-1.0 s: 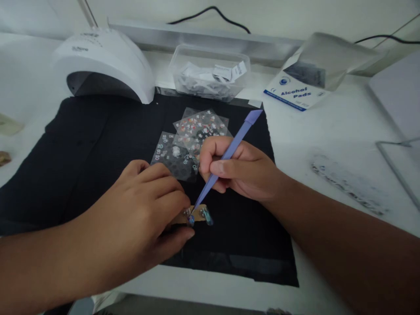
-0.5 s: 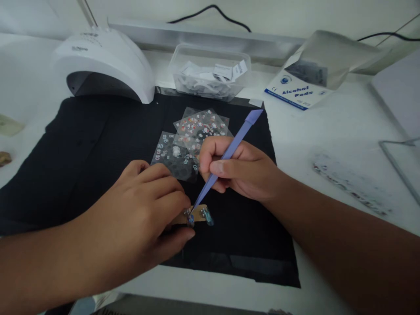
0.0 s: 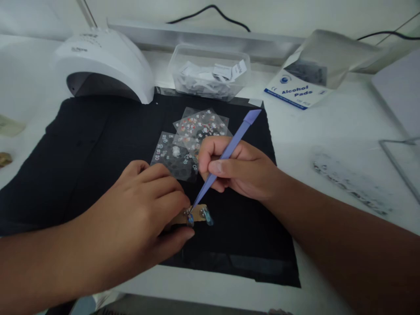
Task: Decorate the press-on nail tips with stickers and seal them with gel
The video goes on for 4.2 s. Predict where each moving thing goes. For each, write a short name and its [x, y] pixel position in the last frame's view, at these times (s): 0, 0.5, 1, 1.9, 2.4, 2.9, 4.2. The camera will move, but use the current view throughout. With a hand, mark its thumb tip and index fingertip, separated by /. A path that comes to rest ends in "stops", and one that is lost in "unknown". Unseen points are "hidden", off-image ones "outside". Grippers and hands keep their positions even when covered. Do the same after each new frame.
purple tweezers with pusher end: [225, 157] [226, 157] [226, 156] [226, 156] [225, 156] [225, 155] [238, 142]
left hand: [189, 219]/[183, 218] [189, 218]/[183, 218] [189, 220]/[183, 220] [189, 217]/[184, 217] [189, 218]/[184, 218] [188, 231]/[192, 222] [179, 209]/[206, 222]
right hand: [204, 168]/[206, 170] [205, 166]/[207, 170] [204, 166]/[206, 171] [205, 166]/[205, 169] [204, 167]/[206, 171] [204, 166]/[206, 170] [226, 129]/[226, 139]

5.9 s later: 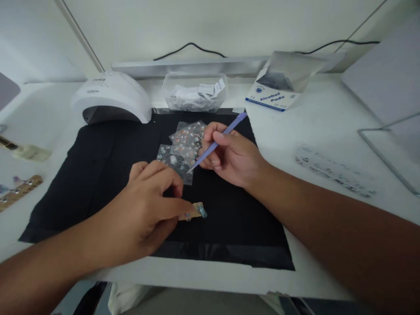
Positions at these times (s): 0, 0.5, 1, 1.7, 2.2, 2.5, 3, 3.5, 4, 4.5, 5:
purple tweezers with pusher end: [217, 142] [295, 162] [269, 174] [269, 160] [266, 163] [266, 162] [267, 163] [268, 163] [275, 150] [280, 149] [290, 163]
clear sheet of colorful nail stickers: [175, 164] [175, 164] [175, 164] [175, 164] [175, 164] [175, 164] [175, 160] [186, 159] [166, 141] [169, 151] [160, 172]
left hand: [173, 201]/[196, 209] [122, 150]/[106, 153] [146, 144]/[138, 150] [159, 153]/[157, 139] [167, 174]/[168, 147] [171, 183]/[172, 147] [169, 174]/[175, 148] [164, 166]/[172, 161] [154, 141]/[156, 144] [158, 157]/[149, 154] [154, 151]/[156, 138]
right hand: [210, 130]/[210, 141] [252, 151]/[236, 146] [230, 165]/[219, 156] [242, 150]/[228, 147] [240, 156]/[224, 152] [241, 155]/[224, 151] [240, 155]/[224, 152] [242, 156]/[225, 151] [251, 144]/[236, 140] [254, 142]/[242, 134] [263, 164]/[246, 149]

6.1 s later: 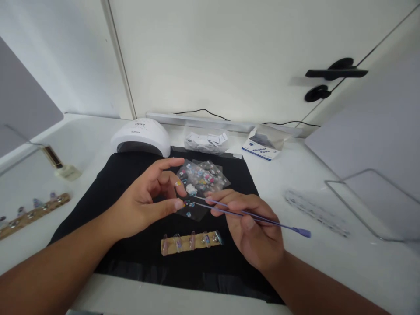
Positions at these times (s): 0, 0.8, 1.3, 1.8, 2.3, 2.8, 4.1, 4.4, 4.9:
purple tweezers with pusher end: [246, 216] [250, 224] [259, 233] [260, 232] [260, 234] [252, 239] [257, 252] [258, 254] [256, 237]
clear sheet of colorful nail stickers: [194, 190] [190, 196] [193, 200] [190, 215] [186, 212] [180, 222] [183, 219] [184, 221] [186, 223]
left hand: [183, 202]/[184, 162] [178, 196]/[182, 175] [184, 205]/[185, 175] [187, 214]/[188, 202] [184, 202]/[186, 180] [181, 207]/[193, 189] [185, 228]/[197, 211] [190, 232]/[196, 219] [192, 232]/[199, 229]
right hand: [246, 219]/[231, 209] [247, 227]/[231, 216] [248, 236]/[231, 220] [252, 236]/[234, 220] [254, 240]/[234, 226] [245, 249]/[224, 235] [255, 270]/[229, 246] [258, 275]/[229, 250] [259, 242]/[234, 233]

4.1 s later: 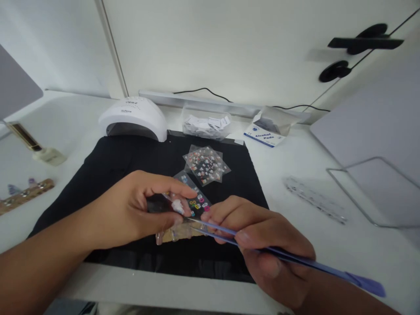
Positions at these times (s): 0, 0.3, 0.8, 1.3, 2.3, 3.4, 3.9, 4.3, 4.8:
purple tweezers with pusher end: [272, 250] [275, 254] [272, 233] [275, 233] [275, 237] [274, 238] [278, 245] stops
clear sheet of colorful nail stickers: [180, 207] [182, 210] [184, 211] [185, 212] [184, 214] [185, 216] stops
left hand: [183, 217]/[197, 199] [189, 221]/[195, 207] [190, 222]/[199, 219] [190, 218]/[196, 221] [191, 220]/[198, 227] [187, 220]/[194, 229] [185, 222]/[193, 232] stops
right hand: [267, 269]/[237, 243] [272, 277]/[238, 248] [274, 238]/[245, 228] [272, 240]/[244, 232] [271, 243]/[244, 236] [273, 250]/[246, 240] [274, 259]/[247, 249] [271, 258]/[249, 261] [275, 261]/[250, 256]

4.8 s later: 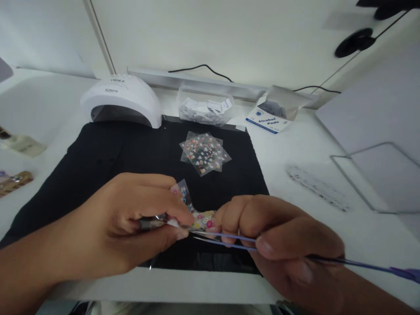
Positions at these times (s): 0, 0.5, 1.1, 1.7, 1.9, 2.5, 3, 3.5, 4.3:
purple tweezers with pusher end: [302, 256] [303, 259] [303, 263] [304, 263] [304, 266] [307, 273] [304, 268] [299, 260] [299, 254]
left hand: [179, 217]/[188, 234] [179, 220]/[188, 236] [182, 220]/[191, 238] [181, 220]/[188, 239] [180, 223]/[187, 242] [183, 226]/[187, 243] [182, 227]/[189, 243] [183, 228]/[188, 244] [182, 231]/[194, 231]
right hand: [295, 272]/[266, 270] [291, 264]/[262, 268] [296, 268]/[261, 268] [297, 266]/[261, 279] [298, 275]/[260, 284] [300, 294]/[282, 303] [293, 286]/[274, 305] [297, 280]/[268, 298] [295, 274]/[268, 289]

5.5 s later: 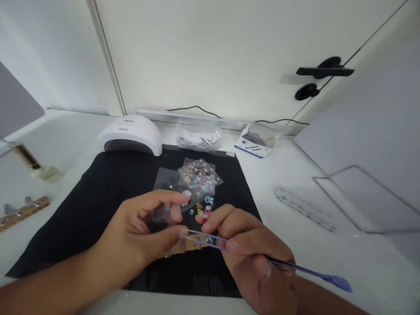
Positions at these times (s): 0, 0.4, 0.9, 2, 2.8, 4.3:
purple tweezers with pusher end: [264, 257] [269, 266] [261, 258] [257, 251] [254, 246] [253, 245]
clear sheet of colorful nail stickers: [184, 198] [187, 207] [183, 214] [182, 221] stops
left hand: [187, 230]/[189, 202] [181, 229]/[195, 211] [184, 232]/[194, 221] [185, 234]/[190, 239] [184, 237]/[188, 240] [184, 238]/[190, 242]
right hand: [262, 259]/[227, 254] [270, 274]/[231, 257] [266, 273]/[230, 257] [263, 261]/[229, 252] [260, 258]/[228, 254] [259, 249]/[228, 250]

